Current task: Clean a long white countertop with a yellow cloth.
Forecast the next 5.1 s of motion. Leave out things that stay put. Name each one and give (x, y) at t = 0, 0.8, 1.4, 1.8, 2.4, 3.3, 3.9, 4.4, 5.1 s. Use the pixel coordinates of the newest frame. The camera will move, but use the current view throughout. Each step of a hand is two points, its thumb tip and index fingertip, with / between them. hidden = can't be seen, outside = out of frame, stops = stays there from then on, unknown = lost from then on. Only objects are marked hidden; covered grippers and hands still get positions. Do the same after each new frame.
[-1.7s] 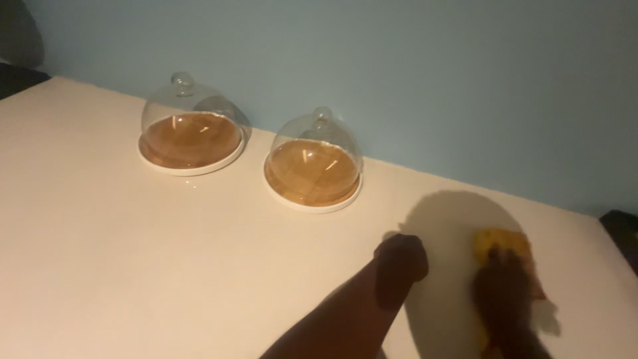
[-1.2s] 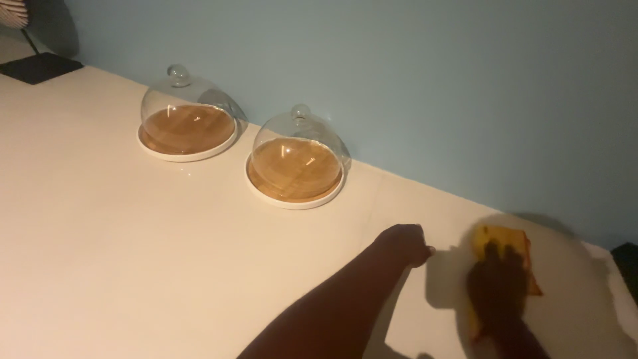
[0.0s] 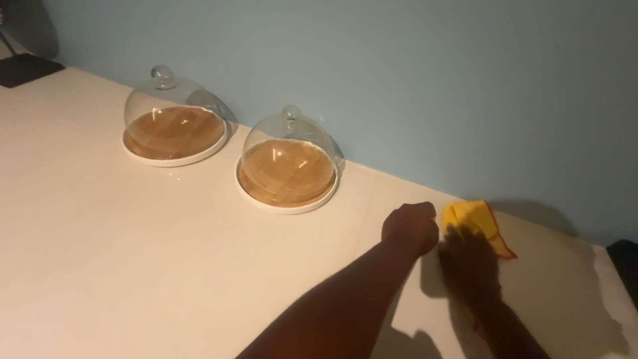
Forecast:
yellow cloth with red trim: (475, 227) (449, 213) (464, 210) (551, 263) (543, 241) (609, 287) (585, 286) (515, 288) (547, 341)
left hand: (427, 227)/(428, 223) (427, 230)/(424, 228) (440, 224)/(436, 221) (488, 254)/(481, 242) (505, 268)/(497, 261) (502, 281)/(492, 262) (499, 271)/(491, 258) (505, 281)/(493, 267) (506, 331)/(478, 298)
right hand: (443, 246)/(450, 231) (440, 235)/(426, 227) (451, 232)/(445, 223) (526, 281)/(526, 264) (526, 257)/(525, 241) (582, 306)/(579, 272) (573, 300)/(569, 275) (517, 301)/(520, 278) (525, 347)/(528, 323)

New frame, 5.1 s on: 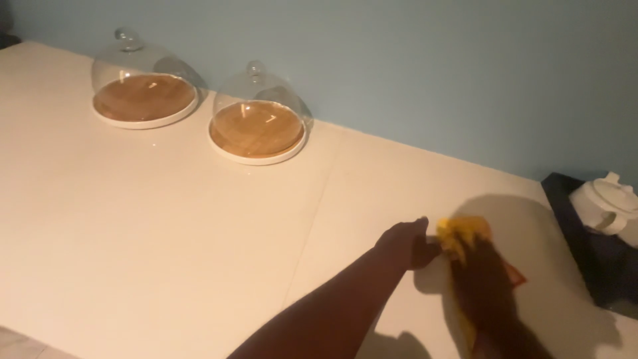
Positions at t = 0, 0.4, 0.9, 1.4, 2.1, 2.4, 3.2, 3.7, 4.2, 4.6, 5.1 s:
yellow cloth with red trim: (471, 247) (445, 265) (500, 317) (543, 336) outside outside outside outside outside outside outside
left hand: (439, 243)/(421, 223) (431, 274)/(409, 249) outside/(419, 280) outside/(423, 289) outside/(429, 302) outside/(473, 343) outside outside outside outside outside
right hand: (454, 254)/(458, 236) (427, 284)/(427, 261) (479, 322)/(494, 300) (511, 328)/(536, 316) outside/(542, 343) outside outside outside outside outside outside

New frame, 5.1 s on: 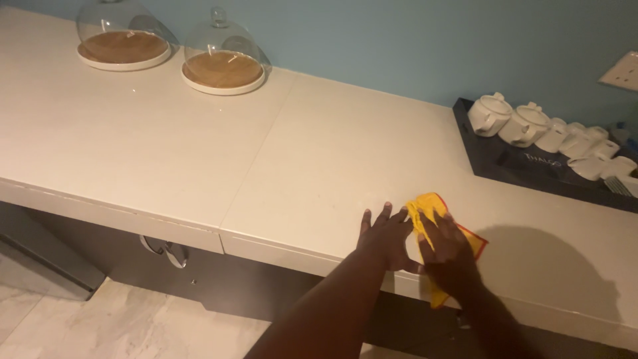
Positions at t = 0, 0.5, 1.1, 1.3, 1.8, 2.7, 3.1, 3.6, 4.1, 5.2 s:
yellow cloth with red trim: (437, 229) (447, 229) (461, 230) (462, 238) (447, 236) (505, 242) (461, 234) (480, 236) (516, 258) (492, 216)
left hand: (420, 274)/(410, 218) (421, 274)/(411, 217) (421, 276)/(410, 216) (423, 275)/(412, 216) (418, 273)/(409, 216) (419, 265)/(411, 213) (420, 267)/(412, 213) (421, 269)/(414, 214) (422, 276)/(413, 218) (467, 222)/(454, 213)
right hand: (418, 252)/(423, 234) (429, 232)/(432, 209) (441, 231)/(450, 208) (442, 245)/(450, 220) (435, 242)/(439, 223) (485, 242)/(491, 219) (437, 239)/(444, 218) (456, 232)/(467, 212) (498, 254)/(504, 239) (481, 227)/(476, 208)

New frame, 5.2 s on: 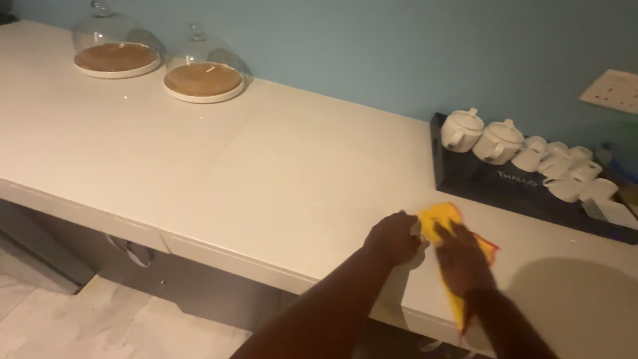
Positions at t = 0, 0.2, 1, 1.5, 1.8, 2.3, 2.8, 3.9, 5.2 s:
yellow cloth with red trim: (452, 239) (510, 256) (446, 219) (450, 228) (505, 240) (518, 246) (499, 258) (471, 252) (530, 263)
left hand: (423, 243)/(413, 233) (426, 264)/(411, 231) (428, 265)/(418, 219) (426, 264)/(419, 218) (428, 263)/(418, 218) (427, 260)/(417, 216) (428, 262)/(419, 219) (433, 262)/(420, 216) (435, 267)/(424, 221)
right hand: (439, 251)/(436, 230) (487, 254)/(490, 256) (433, 227)/(429, 207) (434, 236)/(433, 217) (483, 241)/(486, 236) (498, 239)/(506, 225) (476, 263)/(477, 251) (461, 264)/(463, 260) (510, 264)/(519, 249)

